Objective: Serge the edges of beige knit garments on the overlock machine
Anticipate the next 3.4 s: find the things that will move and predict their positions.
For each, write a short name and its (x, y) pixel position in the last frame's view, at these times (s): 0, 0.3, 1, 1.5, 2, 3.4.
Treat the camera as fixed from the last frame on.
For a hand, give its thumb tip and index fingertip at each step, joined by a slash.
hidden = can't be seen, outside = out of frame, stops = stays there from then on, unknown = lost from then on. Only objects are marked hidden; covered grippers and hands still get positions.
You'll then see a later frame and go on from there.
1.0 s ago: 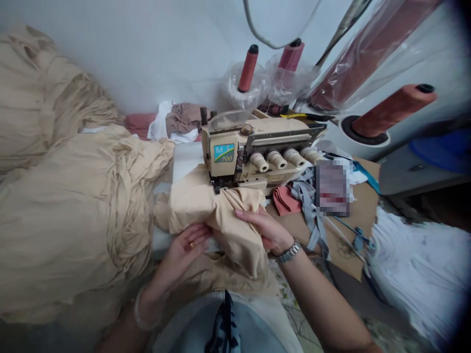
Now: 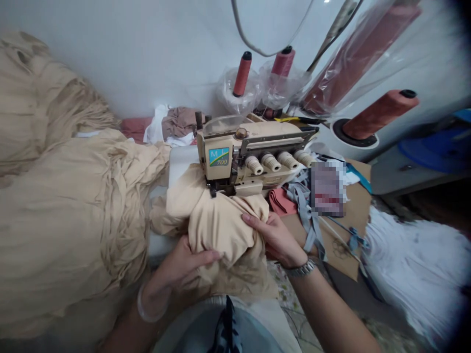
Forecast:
beige knit garment: (218, 222) (215, 226) (210, 234) (208, 216) (217, 226) (229, 205)
left hand: (223, 253)/(221, 235) (206, 248)/(207, 227) (191, 226)/(183, 224) (187, 197)/(197, 183) (190, 218)/(205, 208) (194, 212)/(215, 209)
right hand: (243, 215)/(236, 209) (232, 250)/(223, 248) (246, 267)/(242, 257) (226, 220)/(227, 207) (228, 204)/(222, 198) (248, 205)/(247, 193)

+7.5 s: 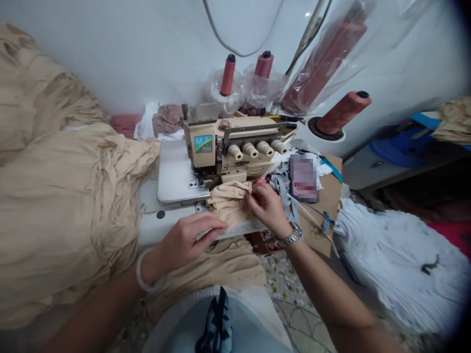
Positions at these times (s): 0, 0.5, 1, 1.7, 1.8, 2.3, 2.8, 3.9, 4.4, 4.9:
beige knit garment: (231, 202) (214, 256) (231, 310) (208, 288) (209, 287) (223, 297) (200, 224) (209, 205) (190, 202) (193, 223)
left hand: (217, 229)/(227, 226) (185, 234)/(176, 251) (180, 315)/(172, 329) (206, 310)/(198, 320) (206, 304)/(196, 318) (222, 290)/(221, 302) (172, 198)/(163, 206) (179, 186)/(192, 182) (166, 181)/(177, 171) (170, 215)/(188, 204)
right hand: (248, 195)/(251, 197) (248, 242)/(253, 246) (306, 207)/(302, 202) (319, 193)/(317, 191) (321, 193)/(322, 189) (240, 264)/(222, 272) (220, 205)/(226, 211) (242, 194)/(242, 187) (188, 205)/(188, 220) (197, 213)/(195, 215)

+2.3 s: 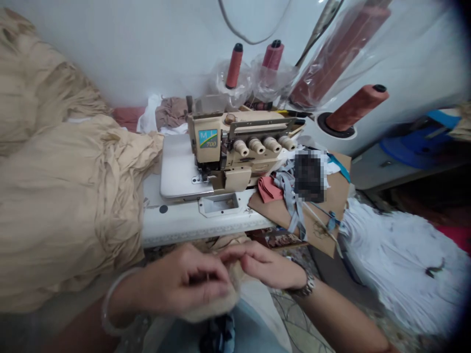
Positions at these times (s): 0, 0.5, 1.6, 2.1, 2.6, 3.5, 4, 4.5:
beige knit garment: (224, 292) (204, 220) (213, 202) (193, 199) (196, 219) (204, 209) (202, 197) (195, 196)
left hand: (225, 287)/(223, 298) (175, 194)/(165, 201) (181, 181)/(195, 178) (168, 176)/(180, 165) (173, 210)/(191, 200) (195, 174)/(198, 165) (198, 199)/(208, 192) (186, 175)/(197, 172)
right hand: (243, 261)/(224, 268) (223, 202)/(229, 208) (246, 191)/(246, 184) (190, 201)/(191, 216) (200, 209)/(198, 211) (216, 207)/(217, 208) (213, 207)/(215, 210) (220, 182)/(220, 190)

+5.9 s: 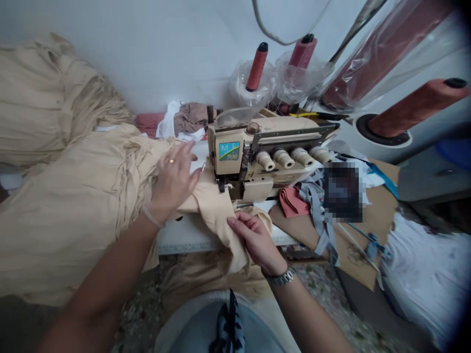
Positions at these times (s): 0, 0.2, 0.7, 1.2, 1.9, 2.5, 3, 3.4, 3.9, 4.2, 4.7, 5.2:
beige knit garment: (215, 211) (213, 217) (210, 220) (212, 227) (203, 209) (199, 195) (200, 195) (188, 214) (191, 222) (201, 235) (222, 227) (230, 230)
left hand: (199, 175)/(198, 165) (213, 240)/(210, 246) (225, 261)/(221, 237) (225, 262)/(218, 240) (202, 194)/(191, 189) (211, 212)/(223, 204) (205, 204)/(219, 204) (186, 187)/(190, 179) (192, 193)/(206, 184) (196, 193)/(207, 181) (215, 198)/(218, 185) (215, 193)/(217, 182)
right hand: (229, 220)/(228, 227) (231, 221)/(229, 226) (236, 235)/(243, 235) (247, 235)/(250, 240) (218, 224)/(227, 230) (223, 220)/(223, 221) (222, 215)/(222, 219) (196, 267)/(197, 272) (224, 209)/(198, 232) (220, 243)/(220, 249) (241, 237)/(247, 246) (246, 235)/(252, 241)

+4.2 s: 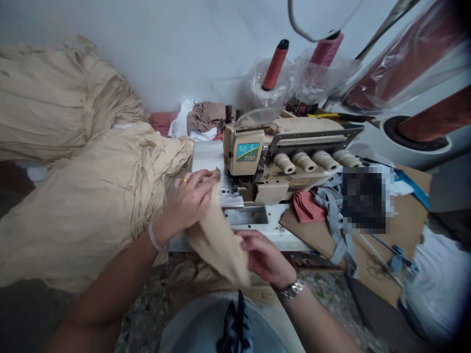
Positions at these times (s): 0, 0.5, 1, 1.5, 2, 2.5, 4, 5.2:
beige knit garment: (213, 233) (234, 227) (243, 230) (225, 217) (224, 219) (228, 218) (207, 211) (223, 217)
left hand: (209, 191)/(220, 180) (228, 198)/(231, 184) (228, 192)/(230, 181) (234, 261)/(233, 256) (242, 252)/(238, 235) (225, 218)/(214, 191) (202, 205)/(211, 192) (219, 184)/(220, 169)
right hand: (232, 243)/(232, 249) (254, 239)/(259, 248) (259, 236)/(265, 243) (247, 226)/(242, 225) (258, 226)/(259, 233) (250, 229)/(255, 238) (233, 210)/(228, 219) (248, 228)/(251, 236)

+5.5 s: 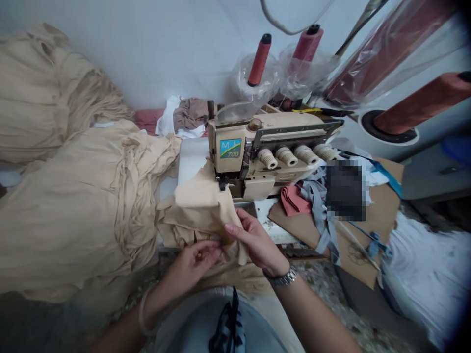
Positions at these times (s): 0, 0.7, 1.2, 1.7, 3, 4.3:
beige knit garment: (206, 214) (213, 224) (212, 209) (198, 198) (188, 215) (213, 224)
left hand: (221, 255)/(225, 253) (214, 237)/(207, 217) (223, 236)/(222, 223) (203, 167)/(192, 162) (191, 187)/(203, 180) (206, 192)/(216, 186)
right hand: (224, 225)/(223, 217) (241, 210)/(239, 222) (244, 221)/(241, 226) (218, 219)/(219, 227) (212, 222)/(208, 222) (226, 222)/(235, 229)

